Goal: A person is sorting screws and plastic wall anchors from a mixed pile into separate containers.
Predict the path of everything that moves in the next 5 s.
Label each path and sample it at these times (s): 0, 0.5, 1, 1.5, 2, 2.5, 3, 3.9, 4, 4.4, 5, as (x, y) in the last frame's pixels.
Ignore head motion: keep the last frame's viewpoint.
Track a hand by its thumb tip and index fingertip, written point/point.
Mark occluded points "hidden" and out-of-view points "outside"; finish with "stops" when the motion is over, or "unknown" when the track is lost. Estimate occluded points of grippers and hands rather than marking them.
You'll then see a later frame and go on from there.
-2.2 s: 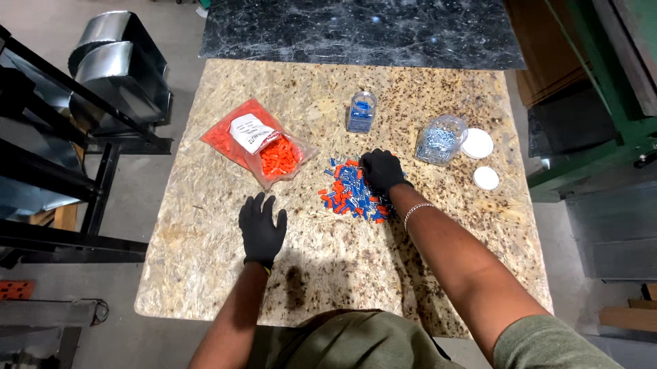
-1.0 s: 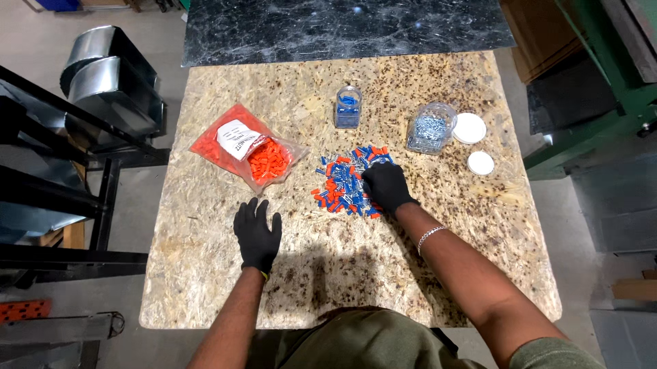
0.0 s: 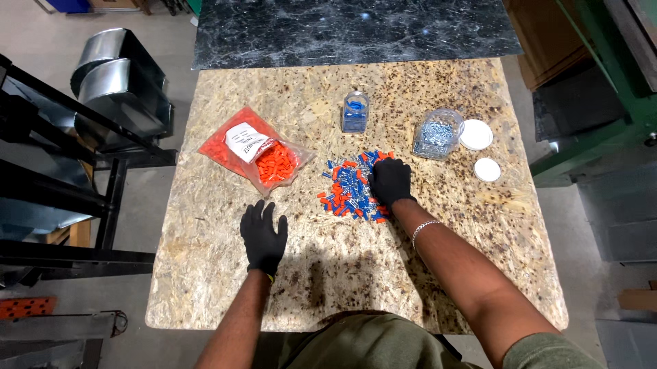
blue plastic wall anchor: hidden (367, 160) (366, 95) hidden hidden hidden hidden hidden hidden hidden hidden
right hand: (367, 175)/(378, 176) (372, 156)/(376, 165) (369, 95)/(368, 100) (367, 176)/(363, 167) (368, 172)/(372, 176) (388, 162)/(384, 159) (454, 125)/(453, 116) (388, 193)/(386, 189) (386, 191)/(386, 191) (394, 185)/(394, 186) (385, 192)/(384, 184)

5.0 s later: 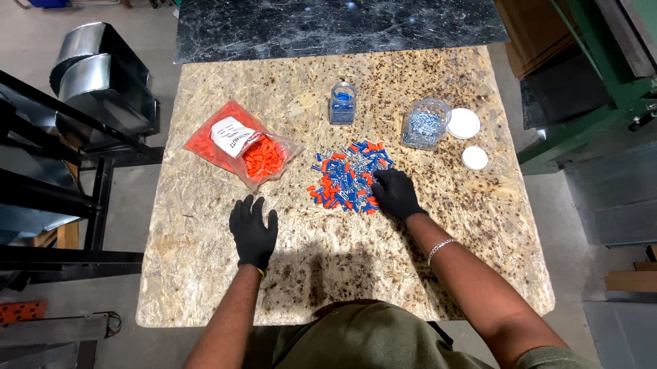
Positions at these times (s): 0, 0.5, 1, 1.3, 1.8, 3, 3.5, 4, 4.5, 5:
right hand: (373, 184)/(373, 177) (386, 167)/(389, 159) (420, 133)/(412, 141) (439, 98)/(444, 91) (354, 170)/(354, 168) (433, 113)/(428, 106) (356, 175)/(355, 173) (369, 149)/(365, 149) (436, 108)/(438, 101) (351, 173)/(346, 166)

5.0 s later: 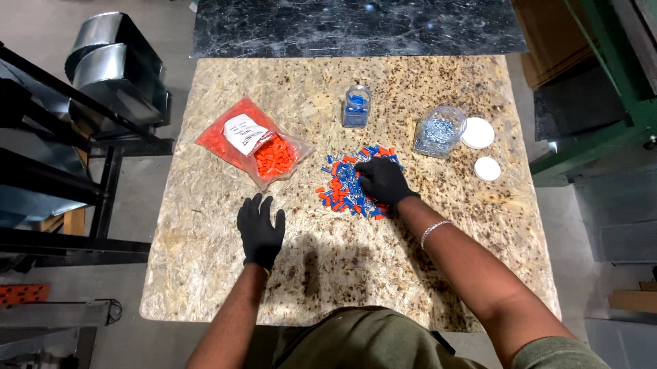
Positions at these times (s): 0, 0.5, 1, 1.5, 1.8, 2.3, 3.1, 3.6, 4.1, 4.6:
right hand: (361, 177)/(356, 169) (370, 167)/(363, 160) (454, 120)/(458, 108) (373, 176)/(374, 175) (366, 184)/(366, 179) (368, 175)/(371, 171) (424, 137)/(429, 126) (364, 188)/(365, 186) (374, 177)/(371, 178) (431, 136)/(433, 136)

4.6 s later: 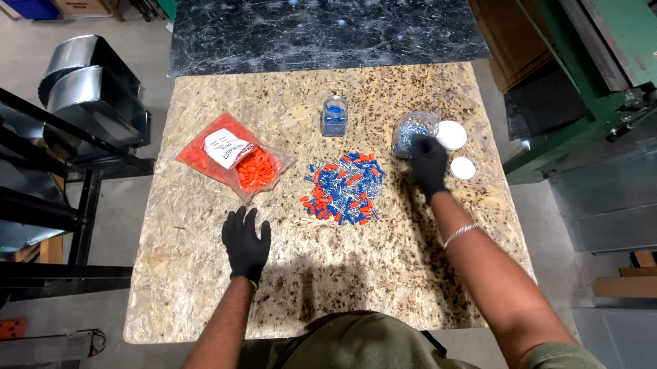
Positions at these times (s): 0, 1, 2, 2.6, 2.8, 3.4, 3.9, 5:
right hand: (407, 142)/(408, 142) (338, 189)/(340, 190) (385, 155)/(383, 152) (354, 183)/(351, 182) (368, 175)/(363, 174) (394, 137)/(391, 132) (338, 175)/(340, 174) (337, 168)/(336, 167)

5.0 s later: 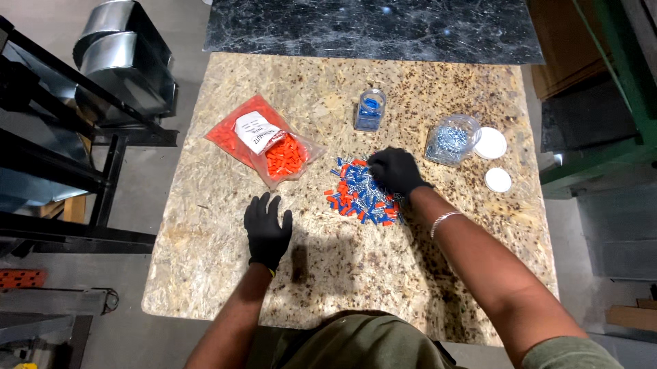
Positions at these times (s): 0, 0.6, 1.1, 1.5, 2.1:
blue plastic wall anchor: hidden hidden (372, 170) (384, 101) hidden
right hand: (367, 165)/(366, 163) (370, 172)/(372, 174) (381, 167)/(377, 172) (394, 97)/(390, 100) (352, 137)/(352, 143)

